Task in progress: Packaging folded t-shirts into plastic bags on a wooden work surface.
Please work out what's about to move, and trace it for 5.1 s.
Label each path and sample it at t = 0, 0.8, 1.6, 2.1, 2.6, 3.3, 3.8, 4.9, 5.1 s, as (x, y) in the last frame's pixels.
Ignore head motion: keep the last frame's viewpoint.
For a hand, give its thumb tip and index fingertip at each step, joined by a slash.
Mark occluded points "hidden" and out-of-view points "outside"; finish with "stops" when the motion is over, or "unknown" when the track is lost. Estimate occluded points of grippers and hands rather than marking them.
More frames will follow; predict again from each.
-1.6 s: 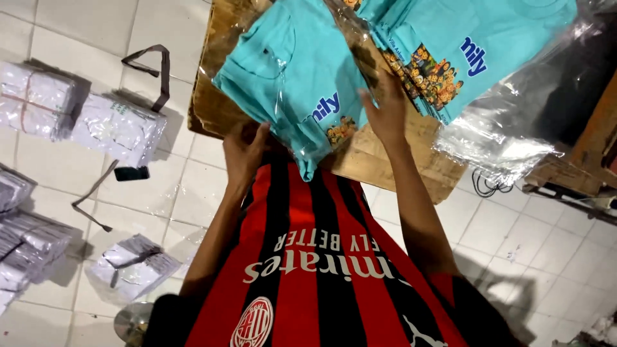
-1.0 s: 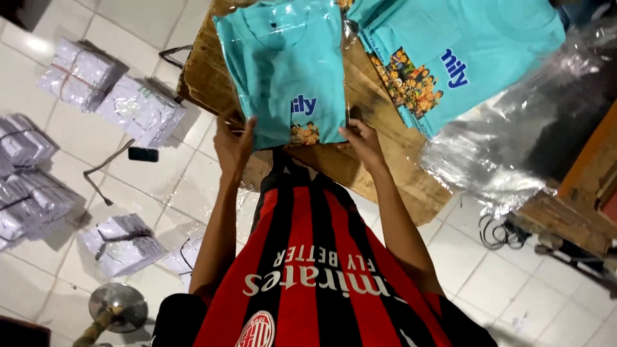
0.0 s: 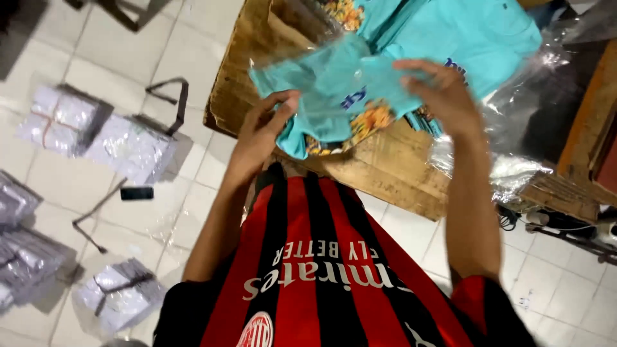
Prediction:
turquoise t-shirt in clear plastic bag: (333, 96) (318, 35) (294, 83) (304, 77) (297, 93) (310, 98) (323, 93) (312, 93) (308, 93)
left hand: (294, 103)/(293, 90) (262, 97)/(277, 71) (277, 135)/(271, 131) (336, 151)/(344, 154) (263, 133)/(257, 125) (332, 149)/(334, 145) (351, 136)/(350, 137) (349, 118)/(352, 109) (348, 115)/(346, 112)
right hand: (404, 83)/(397, 63) (422, 44)/(409, 34) (342, 88)/(354, 89) (256, 165)/(256, 151) (348, 132)/(351, 128) (343, 173)/(343, 166) (359, 149)/(360, 144) (354, 152)/(365, 146) (349, 153)/(356, 149)

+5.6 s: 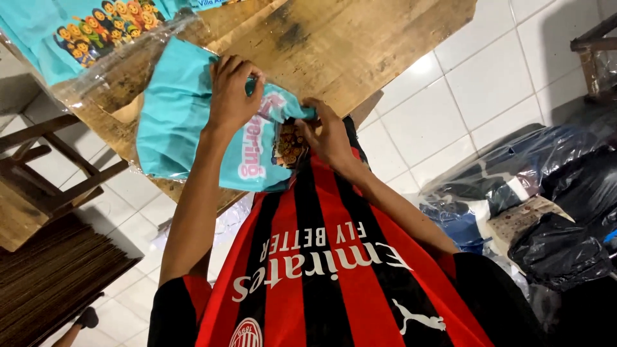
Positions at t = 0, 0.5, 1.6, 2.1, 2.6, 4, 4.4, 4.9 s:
turquoise t-shirt in clear plastic bag: (214, 118) (208, 119) (219, 112) (224, 112) (227, 111) (232, 108) (232, 109) (237, 109)
left hand: (260, 79)/(256, 81) (265, 85)/(261, 75) (294, 99)/(300, 96) (258, 79)/(261, 72) (255, 58)/(251, 65) (304, 81)/(305, 67) (298, 86)/(307, 61) (299, 85)/(304, 54)
right hand: (297, 121)/(300, 107) (287, 109)/(290, 100) (295, 131)/(293, 115) (262, 139)/(259, 111) (257, 170)/(237, 135) (323, 95)/(327, 94) (315, 88)/(318, 82) (322, 67)/(320, 78)

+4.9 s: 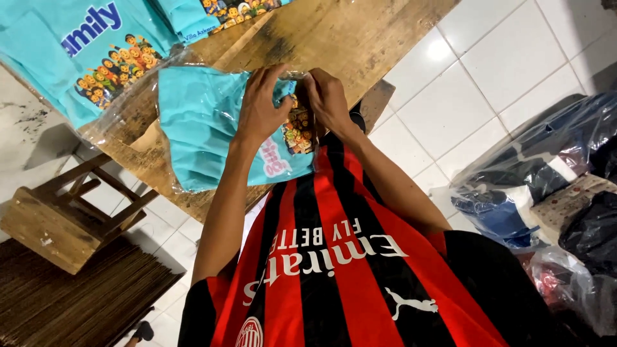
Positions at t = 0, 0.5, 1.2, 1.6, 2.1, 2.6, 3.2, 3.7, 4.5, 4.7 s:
turquoise t-shirt in clear plastic bag: (231, 125) (234, 126) (236, 124) (242, 117) (242, 115) (241, 113) (249, 112) (252, 123) (133, 261) (112, 221)
left hand: (286, 94)/(286, 64) (300, 93)/(282, 58) (252, 112)/(234, 97) (221, 114)/(195, 99) (219, 113)/(191, 96) (236, 115)/(210, 98) (255, 113)/(226, 106) (314, 162)/(303, 172) outside/(158, 298) (185, 296)/(191, 268)
right hand: (304, 74)/(306, 84) (325, 61)/(317, 61) (302, 84)/(303, 82) (313, 80)/(315, 66) (312, 67)/(311, 57) (318, 68)/(319, 73) (328, 66)/(328, 54) (302, 69)/(305, 59) outside outside

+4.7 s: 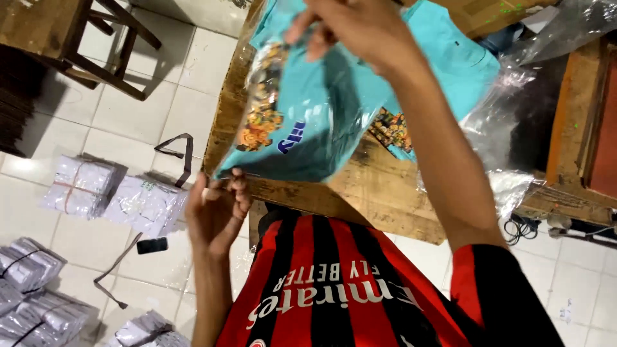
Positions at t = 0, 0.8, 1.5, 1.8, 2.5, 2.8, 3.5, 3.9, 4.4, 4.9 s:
turquoise t-shirt in clear plastic bag: (304, 111) (285, 148) (292, 163) (279, 153) (273, 127) (320, 18) (320, 17) (314, 20) stops
left hand: (202, 177)/(227, 170) (239, 172)/(227, 154) (257, 123)/(256, 102) (240, 142)/(234, 136) (217, 72)/(203, 80) outside outside (295, 24)/outside (326, 165)/(328, 139) (332, 160)/(331, 136)
right hand: outside/(303, 30) (340, 162)/(346, 164) (343, 183)/(351, 192) (335, 165)/(335, 168) (341, 101)/(351, 112) outside (345, 24)/outside (345, 61)/(350, 43) (320, 170)/(331, 150) (412, 130)/(440, 105)

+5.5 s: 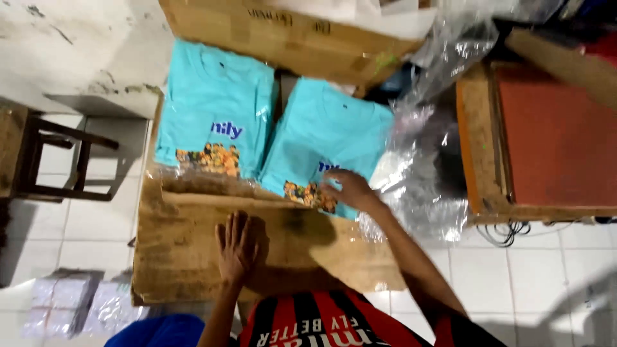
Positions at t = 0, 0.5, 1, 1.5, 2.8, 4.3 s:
empty clear plastic bag: hidden hidden hidden outside (252, 249) hidden
left hand: (258, 244)/(250, 218) (251, 238)/(240, 216) (252, 239)/(244, 219) (254, 219)/(252, 205) (243, 270)/(255, 268) unknown
right hand: (322, 186)/(323, 180) outside/(268, 9) unknown

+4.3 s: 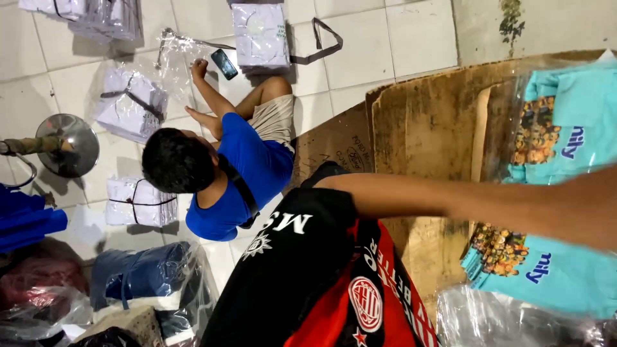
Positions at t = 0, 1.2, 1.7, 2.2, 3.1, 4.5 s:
folded turquoise t-shirt: (545, 265) (545, 265) (545, 265) (545, 265) (545, 265) (566, 254)
empty clear plastic bag: hidden (533, 126) (514, 156) outside (471, 116) (453, 92)
right hand: (550, 231)/(544, 219) (574, 186)/(577, 177) (547, 211)/(554, 211) outside (502, 228)/(503, 222) (523, 301)/(517, 301)

